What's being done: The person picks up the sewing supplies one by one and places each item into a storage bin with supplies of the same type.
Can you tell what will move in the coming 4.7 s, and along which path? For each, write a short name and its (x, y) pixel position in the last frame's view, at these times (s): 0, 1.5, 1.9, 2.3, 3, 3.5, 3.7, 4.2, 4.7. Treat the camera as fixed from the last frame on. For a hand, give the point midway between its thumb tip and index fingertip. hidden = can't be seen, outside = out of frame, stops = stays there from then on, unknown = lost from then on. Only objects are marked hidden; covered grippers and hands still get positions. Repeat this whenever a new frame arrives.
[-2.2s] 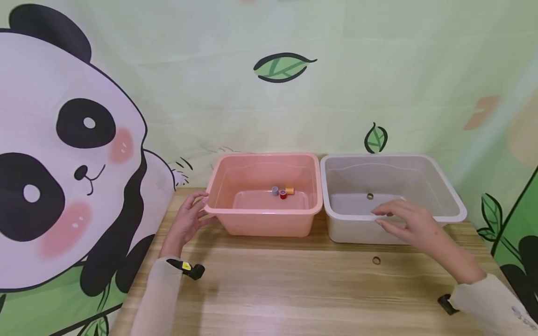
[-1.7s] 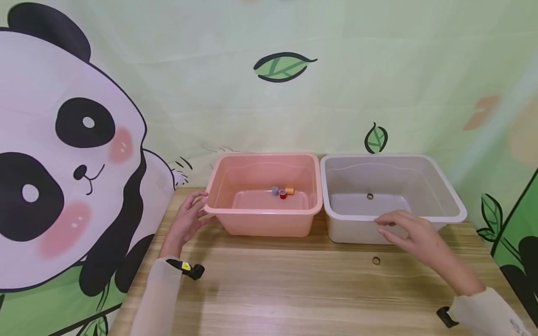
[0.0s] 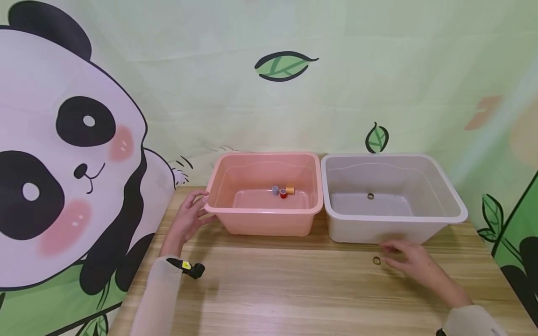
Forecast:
brass thimble ring: (377, 260) (376, 260) (376, 259) (376, 259) (376, 259) (377, 257) (377, 256) (378, 252) (379, 248)

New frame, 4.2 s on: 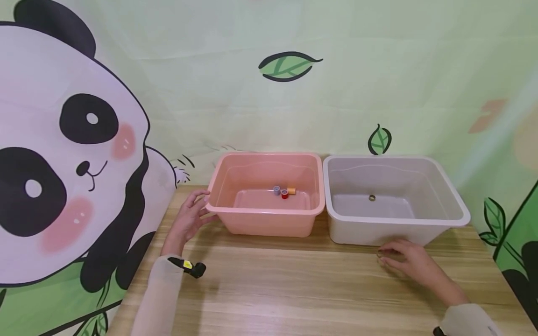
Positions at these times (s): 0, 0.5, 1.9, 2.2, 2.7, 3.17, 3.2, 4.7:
brass thimble ring: (379, 254) (380, 250) (381, 245) (381, 242) (382, 242) (383, 240) (383, 240) (390, 230)
right hand: (369, 249) (369, 244) (371, 241) (371, 239) (371, 238) (372, 236) (372, 235) (376, 227)

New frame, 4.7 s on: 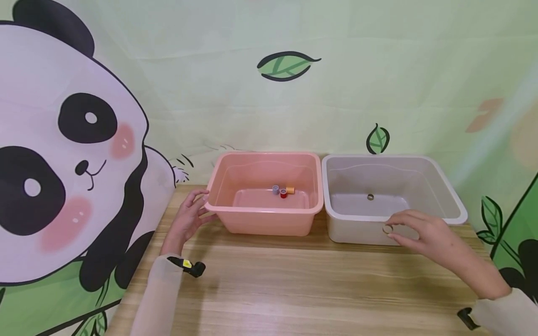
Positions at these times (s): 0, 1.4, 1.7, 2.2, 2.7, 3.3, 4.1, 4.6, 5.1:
brass thimble ring: (388, 229) (390, 220) (390, 217) (390, 212) (388, 210) (389, 205) (390, 199) (391, 195) (394, 191)
right hand: (374, 225) (374, 219) (374, 216) (375, 211) (378, 209) (378, 206) (377, 200) (380, 196) (382, 192)

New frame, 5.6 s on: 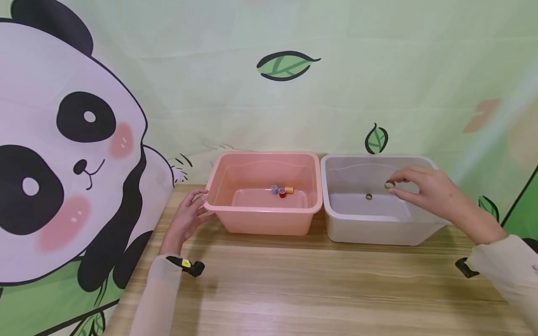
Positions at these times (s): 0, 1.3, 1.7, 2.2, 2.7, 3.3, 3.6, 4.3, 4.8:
brass thimble ring: (390, 185) (387, 181) (387, 177) (390, 168) (389, 161) (385, 153) (388, 145) (396, 151) (395, 154)
right hand: (378, 187) (375, 183) (374, 179) (376, 170) (376, 164) (373, 155) (374, 148) (383, 153) (383, 157)

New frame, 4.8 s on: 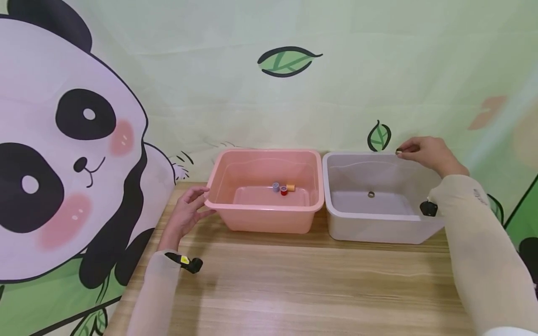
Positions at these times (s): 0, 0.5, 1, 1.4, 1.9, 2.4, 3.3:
right hand: (386, 155) (382, 160) (379, 162) (380, 162) (380, 160) (379, 156) (379, 171)

